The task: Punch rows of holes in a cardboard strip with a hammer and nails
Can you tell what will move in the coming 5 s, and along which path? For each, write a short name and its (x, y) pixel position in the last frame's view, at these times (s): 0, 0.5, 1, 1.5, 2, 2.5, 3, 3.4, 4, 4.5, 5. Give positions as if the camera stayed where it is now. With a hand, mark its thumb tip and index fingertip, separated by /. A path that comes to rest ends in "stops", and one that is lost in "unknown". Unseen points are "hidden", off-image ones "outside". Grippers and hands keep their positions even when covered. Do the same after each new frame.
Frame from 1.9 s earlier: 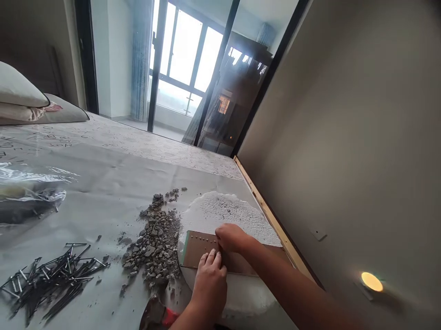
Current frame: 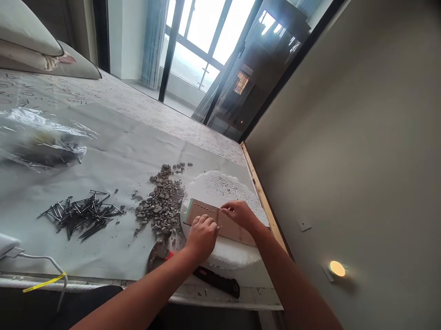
handful of dark nails: hidden hidden hidden hidden hidden (219, 246) (221, 246) (219, 244) (203, 219) stops
dark metal nail: hidden hidden (215, 214) (214, 211) (225, 211) (220, 229) hidden hidden hidden hidden hidden
left hand: (217, 228)/(216, 233) (217, 236)/(218, 236) (216, 236)/(216, 237) (215, 234)/(216, 237) (218, 226)/(219, 228) (226, 232)/(223, 239) (229, 249)/(226, 250) (229, 246)/(226, 247) (206, 209)/(206, 213) stops
right hand: (221, 212)/(218, 214) (218, 215)/(216, 217) (218, 211)/(217, 213) (217, 209)/(215, 211) (227, 208)/(225, 211) (221, 229)/(218, 235) (218, 210)/(217, 215) (217, 213)/(214, 214) (215, 211)/(213, 212) (216, 204)/(214, 206) (213, 214)/(213, 214)

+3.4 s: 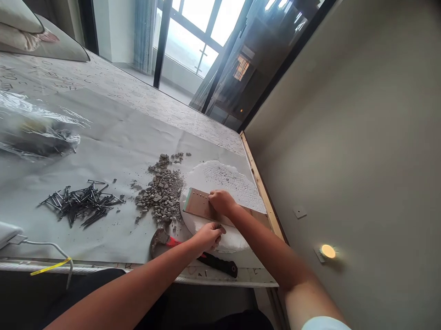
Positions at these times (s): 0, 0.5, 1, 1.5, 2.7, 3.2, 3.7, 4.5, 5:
handful of dark nails: (217, 230) (201, 208) (200, 208) (202, 206) (201, 204) (201, 203) (201, 204) stops
left hand: (226, 232)/(224, 233) (205, 198)/(204, 201) (201, 200)/(203, 202) (202, 200)/(203, 202) (201, 200)/(204, 200) stops

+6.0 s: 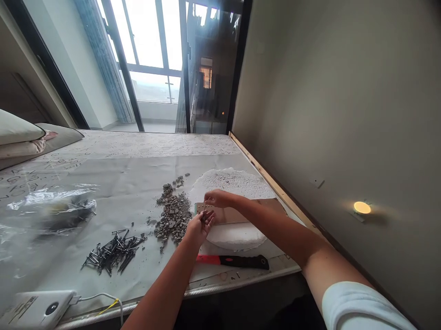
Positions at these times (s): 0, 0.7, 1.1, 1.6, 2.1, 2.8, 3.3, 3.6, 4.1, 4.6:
handful of dark nails: (205, 216) (202, 215) (202, 216) (202, 215) (205, 218) (221, 235) (217, 236) (215, 237) (212, 222) (202, 215)
left hand: (205, 214)/(206, 210) (203, 211)/(204, 208) (204, 212)/(203, 209) (204, 211)/(203, 209) (207, 213)/(209, 210) (223, 226)/(223, 227) unknown
right hand: (207, 203)/(206, 203) (212, 208)/(212, 209) (211, 209)/(210, 210) (212, 207)/(211, 209) (214, 204)/(212, 205) (229, 227)/(229, 227) (217, 249)/(219, 252) (218, 250)/(221, 255) (219, 204)/(219, 209) (213, 208)/(215, 210)

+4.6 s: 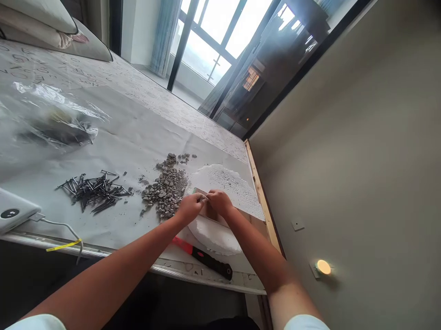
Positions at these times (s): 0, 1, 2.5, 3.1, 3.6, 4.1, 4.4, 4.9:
handful of dark nails: (201, 200) (192, 203) (192, 198) (196, 199) (188, 198) (187, 200) stops
left hand: (206, 200)/(205, 206) (199, 196)/(195, 197) (197, 196)/(197, 189) (197, 189)/(199, 196) (185, 188)/(193, 195) (188, 192)/(189, 195) stops
right hand: (209, 199)/(209, 202) (210, 201)/(208, 201) (213, 196)/(209, 195) (200, 196)/(197, 198) (208, 196)/(206, 199) (206, 198)/(202, 198) (205, 196)/(204, 196) (204, 195)/(204, 194)

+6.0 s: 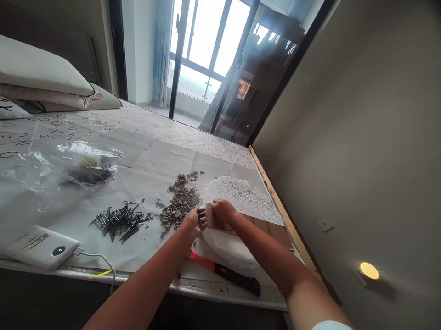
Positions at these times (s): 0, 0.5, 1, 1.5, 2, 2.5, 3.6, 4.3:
handful of dark nails: (201, 216) (201, 216) (201, 217) (200, 212) (200, 202) (204, 206) (210, 202) (205, 208)
left hand: (201, 208)/(202, 210) (201, 208)/(203, 210) (202, 208)/(203, 210) (201, 204)/(205, 207) (207, 203)/(205, 204) (207, 208)/(208, 205) (220, 201)/(218, 201) (206, 212)/(209, 209)
right hand: (217, 210)/(215, 211) (217, 207)/(217, 207) (219, 198)/(218, 200) (214, 203)/(210, 200) (221, 213)/(216, 211) (215, 207)/(213, 208) (221, 203)/(218, 202) (213, 209)/(211, 211)

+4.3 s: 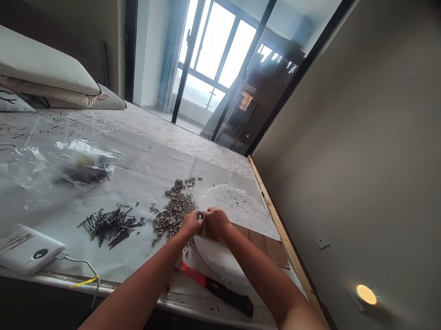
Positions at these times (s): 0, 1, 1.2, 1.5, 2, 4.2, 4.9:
claw hammer with red and black handle: (205, 281) (205, 281) (205, 281) (205, 281) (205, 281) (207, 275) (216, 295)
handful of dark nails: (201, 216) (200, 221) (199, 221) (196, 218) (213, 254) (175, 219) (195, 221)
left hand: (201, 221)/(205, 218) (202, 227)/(203, 220) (202, 228)/(203, 221) (200, 223)/(201, 219) (223, 243)/(220, 251) (179, 222)/(182, 218) (200, 222)/(197, 228)
right hand: (209, 218)/(207, 220) (207, 220)/(207, 223) (208, 216)/(207, 219) (211, 207)/(209, 210) (219, 250)/(215, 251) (236, 302)/(229, 284) outside

